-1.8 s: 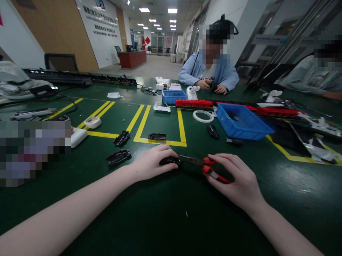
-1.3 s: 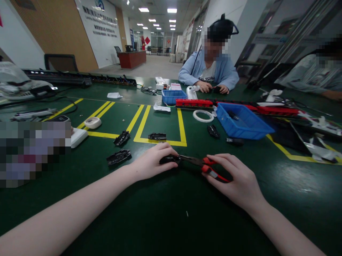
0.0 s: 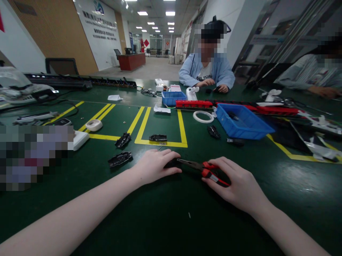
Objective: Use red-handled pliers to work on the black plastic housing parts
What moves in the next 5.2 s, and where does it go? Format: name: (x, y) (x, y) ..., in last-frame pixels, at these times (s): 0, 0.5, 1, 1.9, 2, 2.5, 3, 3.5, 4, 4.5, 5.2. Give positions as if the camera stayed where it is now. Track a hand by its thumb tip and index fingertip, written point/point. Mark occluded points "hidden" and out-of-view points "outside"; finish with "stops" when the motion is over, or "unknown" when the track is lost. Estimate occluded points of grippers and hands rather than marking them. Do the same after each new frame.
left hand: (180, 170)/(179, 157) (181, 171)/(170, 162) (182, 171)/(171, 164) (180, 173)/(175, 162) (180, 173)/(175, 162) (180, 173)/(174, 163) stops
right hand: (207, 177)/(206, 164) (206, 177)/(206, 166) (207, 178)/(206, 166) (207, 178)/(206, 166) (206, 178)/(206, 167) (208, 180)/(206, 167) (207, 181)/(203, 168) (206, 182)/(202, 169) (206, 181)/(205, 173) (207, 180)/(203, 166) (212, 177)/(206, 164)

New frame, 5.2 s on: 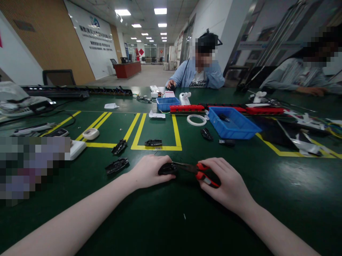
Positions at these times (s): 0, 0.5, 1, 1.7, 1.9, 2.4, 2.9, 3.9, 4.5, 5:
red-handled needle-nose pliers: (198, 171) (200, 168) (204, 163) (196, 173) (195, 173) (196, 172) (196, 173) (195, 174) (195, 176) (196, 177)
right hand: (203, 177)/(198, 164) (201, 173)/(200, 158) (201, 170)/(200, 158) (195, 179)/(194, 165) (195, 179)/(195, 165) (195, 178)/(195, 164) (195, 179)/(194, 169) (196, 180)/(192, 166) (196, 182)/(192, 169) (197, 183)/(192, 170)

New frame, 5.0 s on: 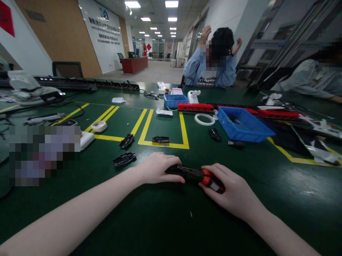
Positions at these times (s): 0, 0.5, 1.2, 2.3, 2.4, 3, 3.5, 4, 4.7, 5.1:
left hand: (184, 181)/(179, 169) (184, 182)/(178, 170) (185, 183)/(175, 172) (186, 181)/(178, 170) (186, 181)/(177, 170) (185, 181)/(180, 170) (185, 182)/(181, 168) (184, 184)/(187, 160) (184, 178)/(188, 166) (184, 173)/(188, 160)

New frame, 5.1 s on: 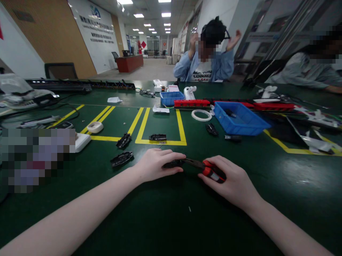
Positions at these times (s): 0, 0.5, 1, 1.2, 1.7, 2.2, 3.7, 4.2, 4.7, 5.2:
left hand: (181, 169)/(185, 157) (180, 166)/(180, 156) (179, 169)/(177, 159) (178, 168)/(176, 159) (179, 170)/(176, 161) (180, 171)/(181, 157) (179, 170)/(179, 160) (180, 169)/(180, 158) (180, 170)/(181, 159) (179, 170)/(177, 158)

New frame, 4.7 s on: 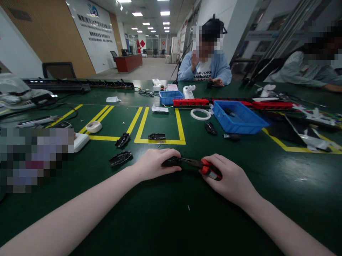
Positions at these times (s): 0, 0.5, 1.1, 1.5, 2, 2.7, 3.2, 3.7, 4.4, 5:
left hand: (178, 169)/(180, 158) (178, 169)/(176, 157) (179, 169)/(175, 159) (179, 168)/(175, 160) (178, 168)/(176, 157) (178, 168)/(177, 156) (179, 171)/(178, 158) (180, 171)/(179, 161) (180, 172)/(181, 161) (179, 172)/(172, 160)
right hand: (206, 171)/(201, 163) (205, 171)/(202, 163) (206, 171)/(202, 162) (207, 171)/(202, 161) (206, 170)/(202, 160) (203, 170)/(202, 158) (200, 173)/(199, 160) stops

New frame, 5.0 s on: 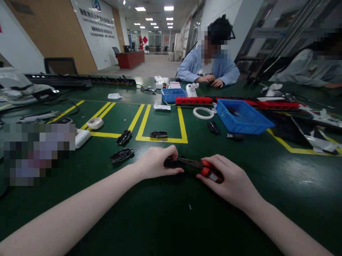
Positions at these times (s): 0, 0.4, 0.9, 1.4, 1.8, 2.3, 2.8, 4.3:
red-handled needle-nose pliers: (203, 168) (203, 167) (204, 166) (207, 163) (203, 165) (204, 168) (204, 167) (210, 163)
left hand: (180, 171)/(174, 159) (181, 170)/(174, 160) (181, 168)/(175, 161) (181, 169)/(179, 157) (180, 169)/(182, 149) (181, 170)/(182, 159) (182, 171)/(181, 159) (181, 169)/(182, 155)
right hand: (201, 174)/(200, 163) (201, 173)/(201, 163) (201, 172)/(202, 162) (203, 170)/(205, 156) (201, 172)/(202, 158) (206, 174)/(202, 164) (207, 174)/(204, 164) (209, 168)/(207, 158)

